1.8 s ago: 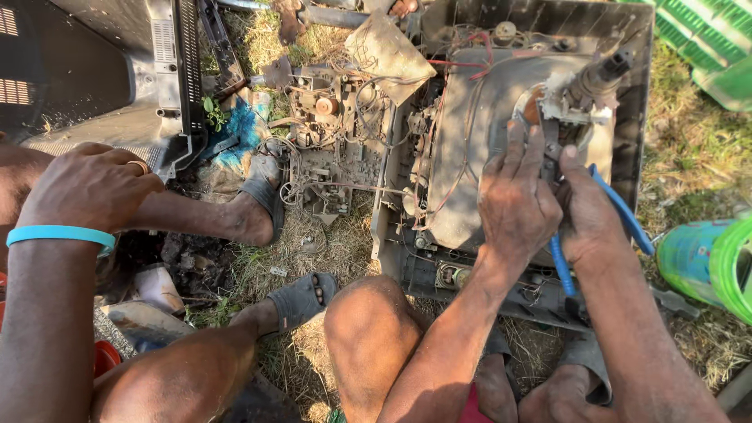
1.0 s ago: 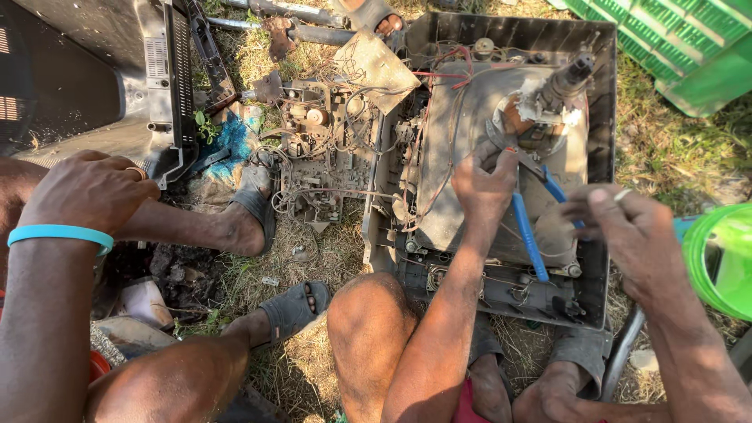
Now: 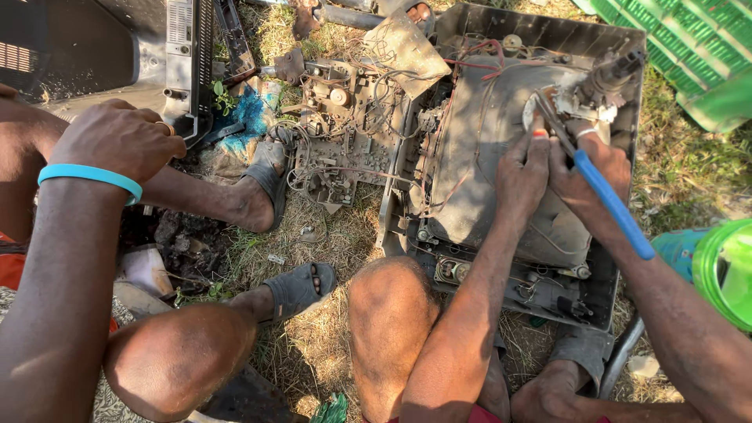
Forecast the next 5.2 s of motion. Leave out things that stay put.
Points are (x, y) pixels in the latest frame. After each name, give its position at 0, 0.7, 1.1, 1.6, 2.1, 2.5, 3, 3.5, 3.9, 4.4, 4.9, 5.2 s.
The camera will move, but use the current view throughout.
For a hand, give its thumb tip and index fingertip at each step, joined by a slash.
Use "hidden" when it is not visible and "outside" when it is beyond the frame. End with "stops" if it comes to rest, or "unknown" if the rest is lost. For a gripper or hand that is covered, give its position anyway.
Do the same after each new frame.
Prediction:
blue-handled metal snips: (580, 162) (591, 165) (600, 168) (595, 173) (608, 189) (613, 271) (587, 277) (590, 263) (619, 295) (637, 311) (601, 316) (618, 322)
left hand: (541, 138)/(545, 134) (542, 155)/(544, 116) (543, 163)/(543, 123) (546, 164)/(538, 125) (299, 166)/(306, 140) (167, 166)/(192, 158) (164, 160)/(188, 155) stops
right hand: (554, 139)/(567, 128) (553, 143)/(565, 151) (561, 141)/(574, 151) (562, 145)/(563, 152) (560, 168)/(559, 174) (582, 264)/(592, 245) (592, 276)/(589, 281) (598, 268)/(583, 256) (617, 284)/(591, 271) (603, 299)/(568, 281) (591, 329)/(579, 305) (605, 327)/(597, 313)

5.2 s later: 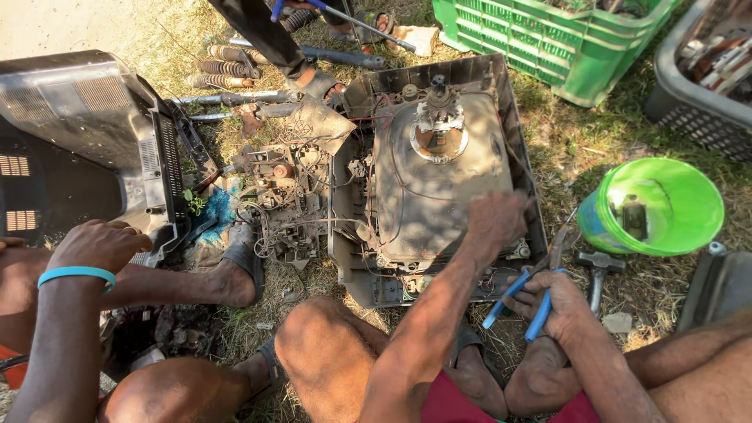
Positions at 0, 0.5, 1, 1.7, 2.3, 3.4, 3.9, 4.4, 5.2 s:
blue-handled metal snips: (538, 276) (509, 275) (520, 281) (497, 263) (452, 297) (439, 272) (445, 277) (449, 286) (429, 341)
left hand: (127, 251)/(149, 247) (128, 247)/(149, 243) (129, 247)/(144, 246) (123, 248)/(141, 246) (122, 254)/(142, 245) (127, 247)/(141, 244) (125, 254)/(142, 250) (112, 264)/(138, 254) (116, 259)/(140, 252)
right hand: (528, 284)/(522, 275) (503, 281)/(501, 277) (515, 280)/(516, 276) (507, 292)/(492, 265) (506, 274)/(512, 261) (481, 370)/(463, 359) (488, 275)/(486, 278) (494, 303)/(479, 273) (460, 351)/(461, 334)

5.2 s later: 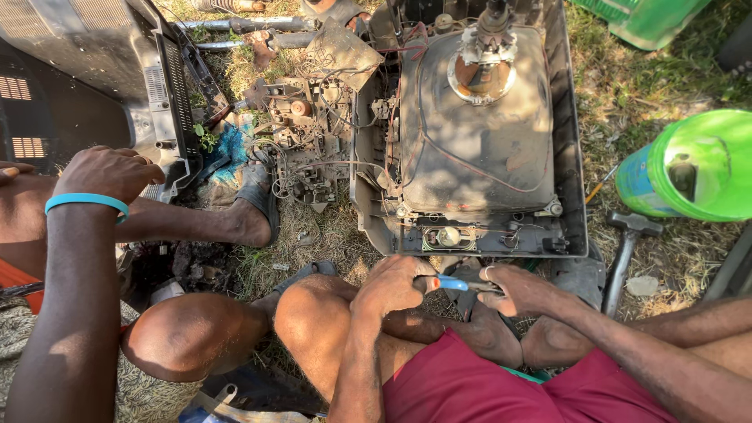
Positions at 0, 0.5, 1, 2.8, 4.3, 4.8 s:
blue-handled metal snips: (461, 284) (463, 275) (456, 252) (456, 280) stops
blue T-handle socket wrench: outside outside outside (681, 193) (630, 194) (623, 195)
left hand: (135, 182)/(159, 178) (142, 175)/(161, 172) (138, 171)/(159, 166) (554, 206)/(580, 181) (536, 222)/(550, 203) (551, 207)/(563, 188)
right hand: (484, 297)/(486, 281) (480, 284)/(476, 268) (484, 229)/(481, 219) outside (671, 182)/(687, 175) (663, 209)/(644, 192)

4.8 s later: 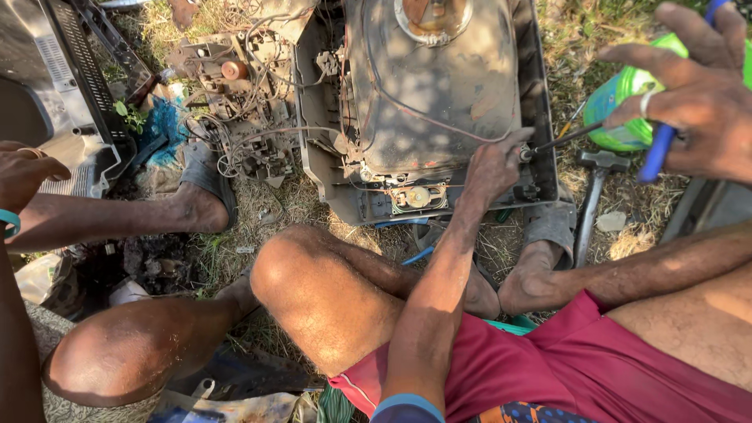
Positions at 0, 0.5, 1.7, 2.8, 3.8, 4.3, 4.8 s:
blue T-handle socket wrench: (593, 127) (596, 124) (635, 109) (589, 147) (569, 139) (578, 96) (578, 85)
left hand: (519, 149)/(531, 127) (557, 150)/(552, 143) (529, 182)/(532, 151) (609, 228)/(621, 194) (574, 213)/(581, 195) (557, 210)/(565, 195) (554, 190)/(549, 171)
right hand: (636, 138)/(616, 121) (599, 103)/(601, 99) (701, 78)/(696, 58) (584, 120)/(565, 126) (566, 118)/(555, 115) (568, 112)/(561, 102) (563, 111)/(562, 93)

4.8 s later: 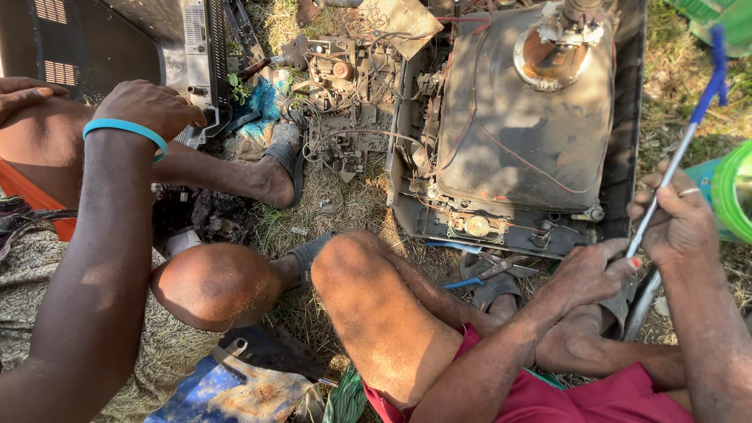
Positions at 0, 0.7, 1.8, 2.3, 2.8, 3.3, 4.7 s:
blue T-handle socket wrench: (672, 167) (705, 195) (681, 202) (668, 210) (683, 201) (676, 215) outside
left hand: (631, 260)/(629, 241) (582, 230)/(586, 208) (580, 238)/(583, 219) (581, 230)/(587, 211) (590, 220)/(605, 198) (593, 222)/(606, 197) (536, 188)/(534, 180)
right hand: (658, 187)/(660, 170) (726, 188)/(722, 186) (680, 204)/(674, 199) (646, 216)/(651, 208) (672, 209)/(662, 194) (638, 204)/(645, 202) (704, 191)/(721, 168)

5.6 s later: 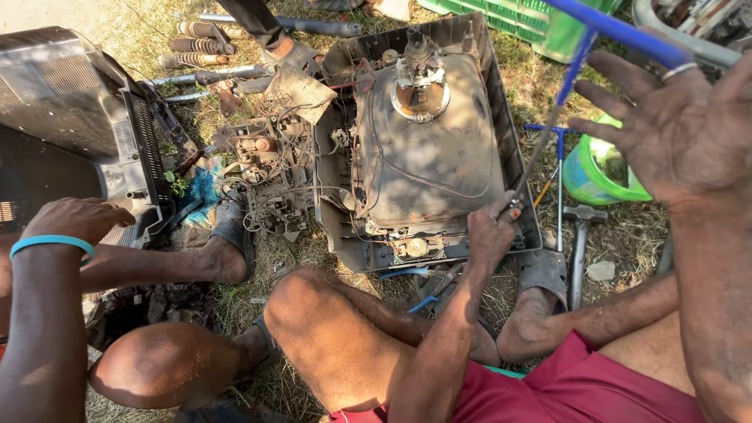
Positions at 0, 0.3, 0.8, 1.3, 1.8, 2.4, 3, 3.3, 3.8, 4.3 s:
blue T-handle socket wrench: (550, 123) (557, 184) (548, 175) (537, 186) (548, 178) (538, 179) (532, 183) (534, 174) (546, 170) (552, 182)
left hand: (514, 206)/(517, 188) (509, 216)/(519, 198) (516, 204)/(527, 193) (509, 204)/(520, 183) (529, 197)/(535, 186) (530, 200)/(527, 188) (523, 199)/(523, 188) (524, 193)/(526, 184) (540, 190)/(535, 165) (554, 182)/(543, 166)
right hand: (739, 70)/(638, 45) (598, 160)/(591, 117) (571, 154)/(560, 114) (575, 188)/(545, 168) (552, 149)/(583, 118) (527, 179)/(528, 165) (523, 182)/(529, 176) (526, 178)/(533, 158) (546, 167)/(551, 142) (538, 176)/(548, 150)

